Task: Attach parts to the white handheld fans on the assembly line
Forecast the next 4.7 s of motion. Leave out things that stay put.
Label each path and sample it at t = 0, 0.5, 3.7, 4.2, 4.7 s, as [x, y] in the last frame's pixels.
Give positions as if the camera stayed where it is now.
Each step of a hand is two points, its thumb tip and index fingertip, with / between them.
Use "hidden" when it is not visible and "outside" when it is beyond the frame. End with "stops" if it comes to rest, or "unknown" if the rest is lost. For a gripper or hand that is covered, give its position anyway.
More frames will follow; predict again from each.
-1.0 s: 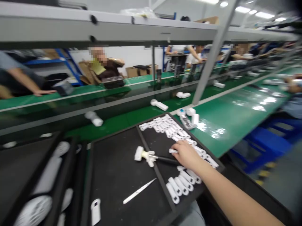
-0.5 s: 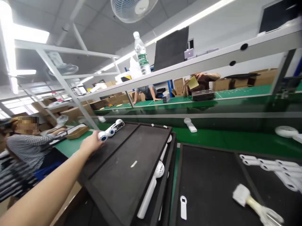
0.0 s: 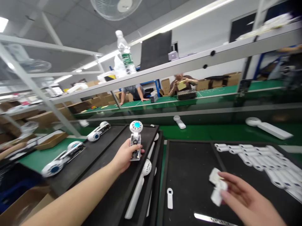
white handheld fan: [136, 139] [185, 148] [165, 124] stops
white handheld fan: [97, 133] hidden hidden [97, 125] [141, 128]
small white cover plate: [219, 191] [204, 164] hidden hidden hidden
small white cover plate: hidden hidden [273, 183] [251, 185] [224, 188]
left hand: [143, 145]/[139, 142] [203, 179]/[196, 142] unknown
right hand: [222, 187]/[222, 179] [204, 163]/[205, 157] [288, 193]/[281, 188] unknown

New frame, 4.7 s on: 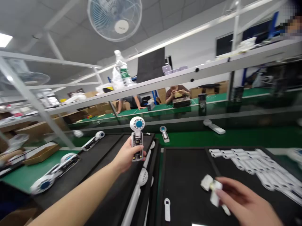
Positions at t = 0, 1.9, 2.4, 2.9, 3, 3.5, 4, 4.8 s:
white handheld fan: [137, 137] [183, 152] [181, 159] [187, 165] [186, 168] [170, 181] [196, 194] [184, 169]
cloth-wrapped hammer: [213, 188] hidden [251, 210] [212, 204] [210, 200] [234, 197] [220, 194] [216, 213]
small white cover plate: [216, 193] [192, 161] [188, 166] [192, 170] [191, 172] [180, 187] [202, 195] [192, 177]
left hand: [145, 150]/[141, 142] [198, 177]/[194, 155] [197, 168]/[191, 164] [203, 176]/[194, 167] [203, 178]/[195, 170] [176, 169]/[195, 182] [218, 207]/[205, 196] [206, 188]/[195, 175]

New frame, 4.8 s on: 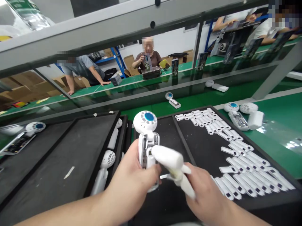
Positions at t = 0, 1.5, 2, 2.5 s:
white handheld fan: [147, 146] [143, 111] stops
cloth-wrapped hammer: [176, 169] [179, 155] stops
right hand: [189, 178]/[185, 186] [211, 140]/[212, 138] unknown

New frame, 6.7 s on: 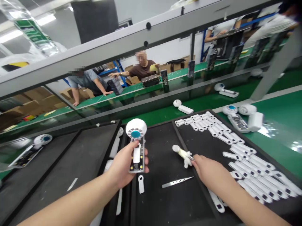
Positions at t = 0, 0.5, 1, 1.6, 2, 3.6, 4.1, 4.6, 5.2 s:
white handheld fan: [137, 144] [142, 143] [151, 162] [147, 161] [145, 152] [138, 114] stops
white handheld fan: outside outside outside outside outside outside outside outside [106, 140]
cloth-wrapped hammer: [185, 156] [184, 157] [188, 169] [179, 171] [169, 186] [185, 166] stops
small white cover plate: [137, 154] [143, 149] [154, 170] [148, 169] [148, 159] hidden hidden hidden hidden
small white cover plate: hidden hidden hidden hidden hidden [224, 152] hidden hidden [176, 167]
left hand: [139, 142]/[144, 143] [153, 149]/[147, 146] [167, 180]/[158, 168] [161, 176]/[154, 165] [144, 150]/[147, 152] unknown
right hand: [195, 162]/[198, 168] [194, 163]/[195, 171] [193, 173]/[187, 178] [185, 180]/[179, 185] [182, 192]/[179, 200] [224, 152]/[224, 153] unknown

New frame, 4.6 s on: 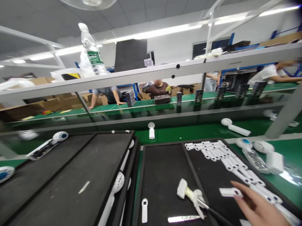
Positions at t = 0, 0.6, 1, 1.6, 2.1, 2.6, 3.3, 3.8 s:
white handheld fan: [5, 174] [123, 148] [169, 161] [165, 159] [159, 163] [159, 164] [158, 158] [159, 161]
small white cover plate: hidden [195, 192] [186, 177] [180, 173] [191, 180] [190, 178] [189, 174] [180, 173]

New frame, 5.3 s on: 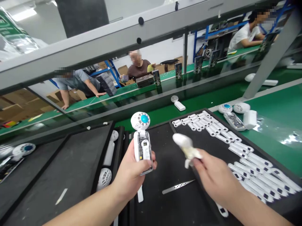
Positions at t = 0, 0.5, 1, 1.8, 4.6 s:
white handheld fan: [143, 141] [144, 143] [149, 149] [147, 154] [112, 128]
white handheld fan: [15, 158] [15, 158] [15, 158] [15, 158] [67, 152]
cloth-wrapped hammer: [190, 151] [195, 175] [168, 165] [185, 163] [164, 183]
small white cover plate: [146, 151] [147, 156] [150, 167] [147, 171] hidden
left hand: [154, 162]/[148, 144] [155, 171]/[148, 147] [155, 178]/[152, 153] [151, 151]/[155, 147] [79, 162]/[87, 144]
right hand: [196, 163]/[191, 165] [178, 178]/[169, 175] [177, 176]/[167, 179] [195, 167]/[193, 170] [173, 173]/[175, 162]

